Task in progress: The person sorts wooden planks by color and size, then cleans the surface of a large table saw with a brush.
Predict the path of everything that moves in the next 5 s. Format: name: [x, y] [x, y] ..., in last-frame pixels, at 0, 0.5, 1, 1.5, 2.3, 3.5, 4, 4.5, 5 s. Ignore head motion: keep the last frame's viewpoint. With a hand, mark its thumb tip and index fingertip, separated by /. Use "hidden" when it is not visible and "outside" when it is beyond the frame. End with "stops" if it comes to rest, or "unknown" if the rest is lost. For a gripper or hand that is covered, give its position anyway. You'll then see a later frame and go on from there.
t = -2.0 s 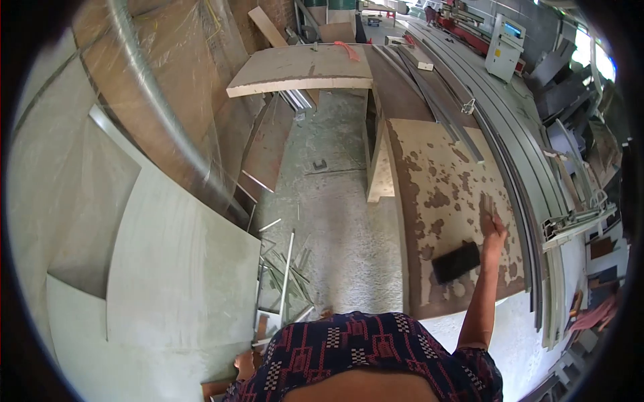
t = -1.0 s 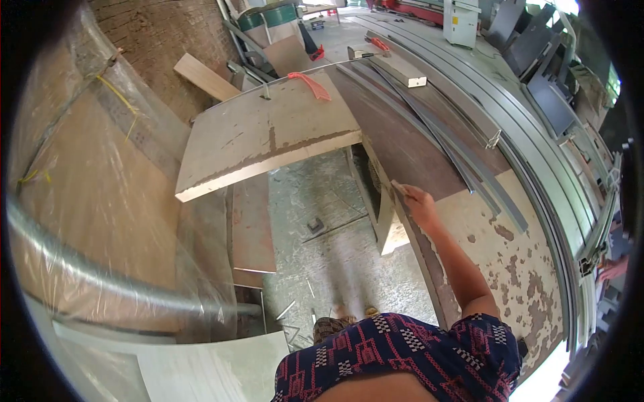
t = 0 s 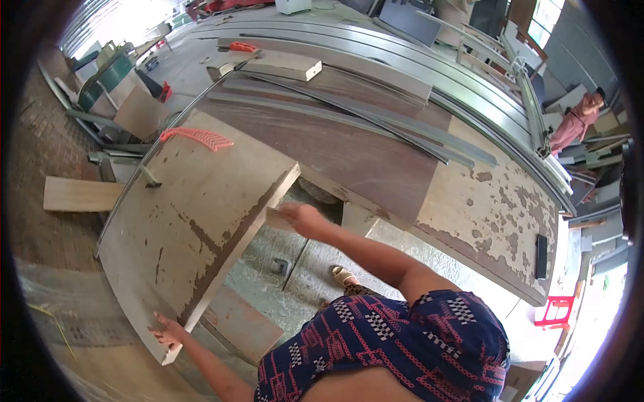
ribbed brown cardboard piece: [279, 218] [398, 148] [295, 144] [331, 131] [261, 156] [267, 108] [259, 104] [232, 95] [210, 97]
right hand: [288, 215]/[281, 208] [396, 154]/[393, 145] [306, 157]/[298, 147] [327, 143]/[323, 135] [262, 163]/[255, 158] [264, 114]/[259, 112] [259, 108]/[255, 106] [235, 99]/[231, 96] [216, 102]/[212, 100]

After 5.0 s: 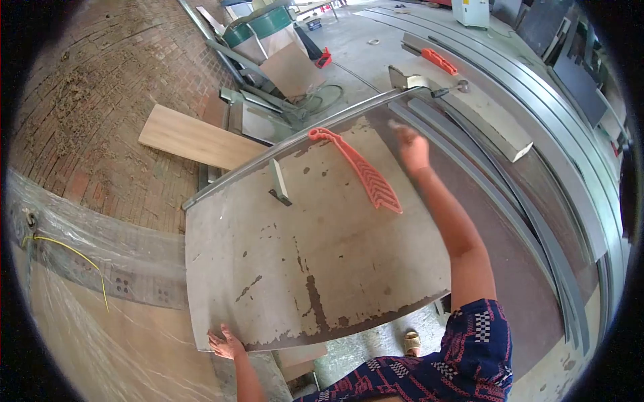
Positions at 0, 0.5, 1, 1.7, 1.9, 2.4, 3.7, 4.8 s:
ribbed brown cardboard piece: [396, 127] [358, 125] [360, 124] [394, 159] [424, 200] [492, 310] [507, 347] [354, 348]
right hand: [402, 138]/[397, 131] [363, 132]/[357, 128] [354, 129]/[353, 128] [395, 171]/[388, 168] [428, 219]/[419, 214] [494, 340]/[498, 329] [502, 368]/[504, 359] [353, 368]/[356, 358]

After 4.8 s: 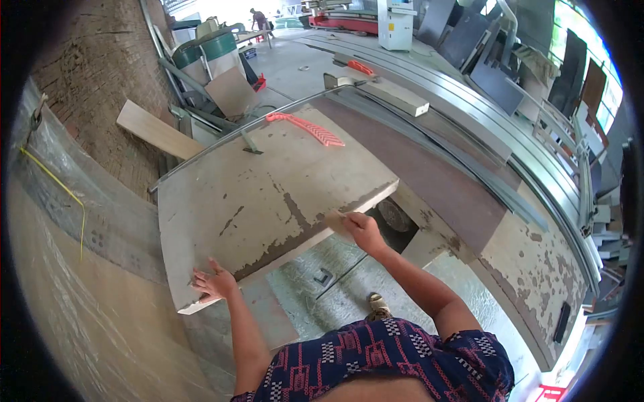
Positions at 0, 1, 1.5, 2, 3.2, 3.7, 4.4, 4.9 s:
ribbed brown cardboard piece: [338, 223] [313, 215] stops
red plastic push stick: [310, 128] [304, 123] [318, 128] [514, 168] [534, 258] stops
try square with pale handle and dark blade: [250, 143] [250, 143] [250, 143] [250, 143] [250, 143] [247, 137] [393, 129] [466, 183]
left hand: [211, 259]/[193, 271] [209, 260]/[194, 273] [211, 257]/[197, 267] [214, 264]/[197, 270] [211, 258]/[195, 271] [212, 261]/[194, 274] [209, 263]/[193, 274] [188, 295]/[181, 296]
right hand: [345, 221]/[344, 217] [326, 140]/[327, 132] [337, 141]/[336, 138] [503, 188]/[502, 193] [313, 146]/[314, 141] [245, 151]/[248, 149] [400, 135]/[400, 133] [468, 198]/[471, 185]

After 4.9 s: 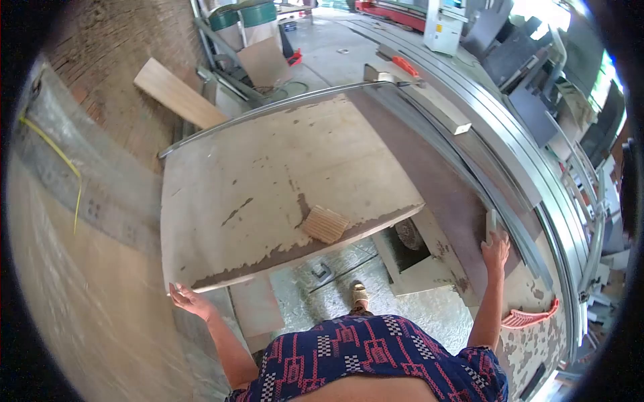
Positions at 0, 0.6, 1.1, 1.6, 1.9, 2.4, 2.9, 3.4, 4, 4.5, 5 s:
ribbed brown cardboard piece: [325, 224] [317, 223] [312, 222] [429, 164] [415, 181] [426, 184] [348, 210] [278, 196] [349, 182] [248, 190] [372, 184]
left hand: [178, 287]/[172, 284] [202, 360]/[203, 356] [217, 341]/[218, 338] [176, 283]/[188, 285] [178, 283]/[189, 287] [177, 282]/[188, 291] [177, 285]/[189, 290] [190, 325]/[205, 321] [165, 276]/[166, 297] stops
right hand: [490, 243]/[496, 230] [321, 237]/[323, 211] [316, 231]/[317, 218] [425, 169]/[430, 166] [423, 184]/[420, 177] [428, 191]/[431, 179] [349, 219]/[346, 204] [280, 208]/[274, 193] [350, 192]/[349, 179] [249, 201]/[246, 191] [372, 195]/[374, 180]

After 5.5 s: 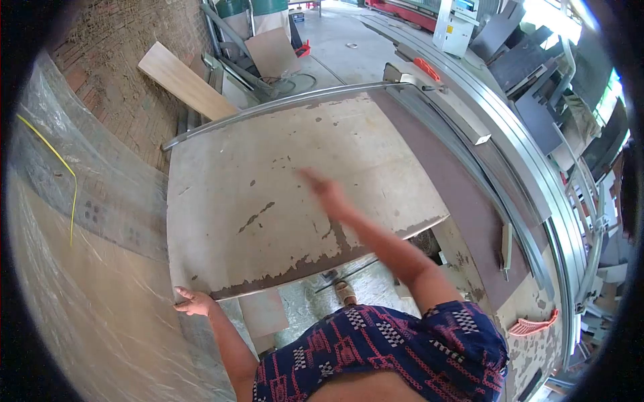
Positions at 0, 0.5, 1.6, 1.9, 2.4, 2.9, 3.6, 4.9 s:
ribbed brown cardboard piece: [306, 177] [367, 163] [254, 175] [289, 120] [310, 125] [307, 98] [267, 124] [173, 203]
right hand: [314, 188]/[302, 170] [370, 174]/[370, 158] [258, 184]/[253, 176] [288, 125]/[281, 119] [314, 131]/[315, 120] [307, 103]/[302, 98] [272, 126]/[272, 116] [176, 207]/[175, 207]

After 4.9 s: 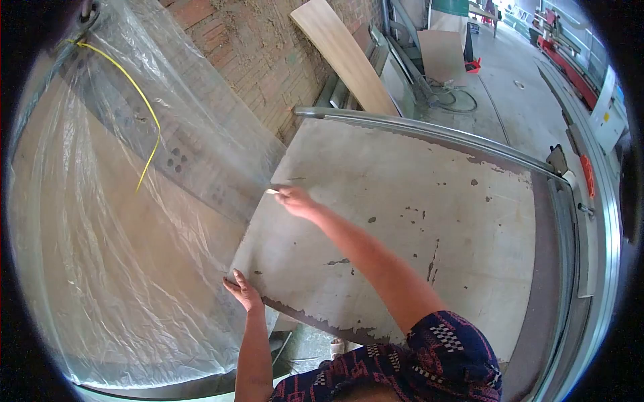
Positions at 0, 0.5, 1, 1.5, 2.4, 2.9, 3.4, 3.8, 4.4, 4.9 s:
ribbed brown cardboard piece: [276, 190] [490, 180] [265, 206] [456, 166] [324, 134] [380, 146] [330, 120] [326, 126] [373, 115] [236, 221]
left hand: [235, 272]/[225, 276] [235, 272]/[223, 278] [233, 276]/[227, 275] [224, 269]/[232, 264] stops
right hand: [277, 196]/[277, 194] [480, 183]/[485, 173] [272, 211]/[270, 205] [449, 167]/[453, 159] [323, 144]/[324, 142] [382, 146]/[388, 140] [327, 124]/[326, 123] [323, 135]/[323, 128] [369, 117]/[372, 114] [235, 226]/[233, 224]

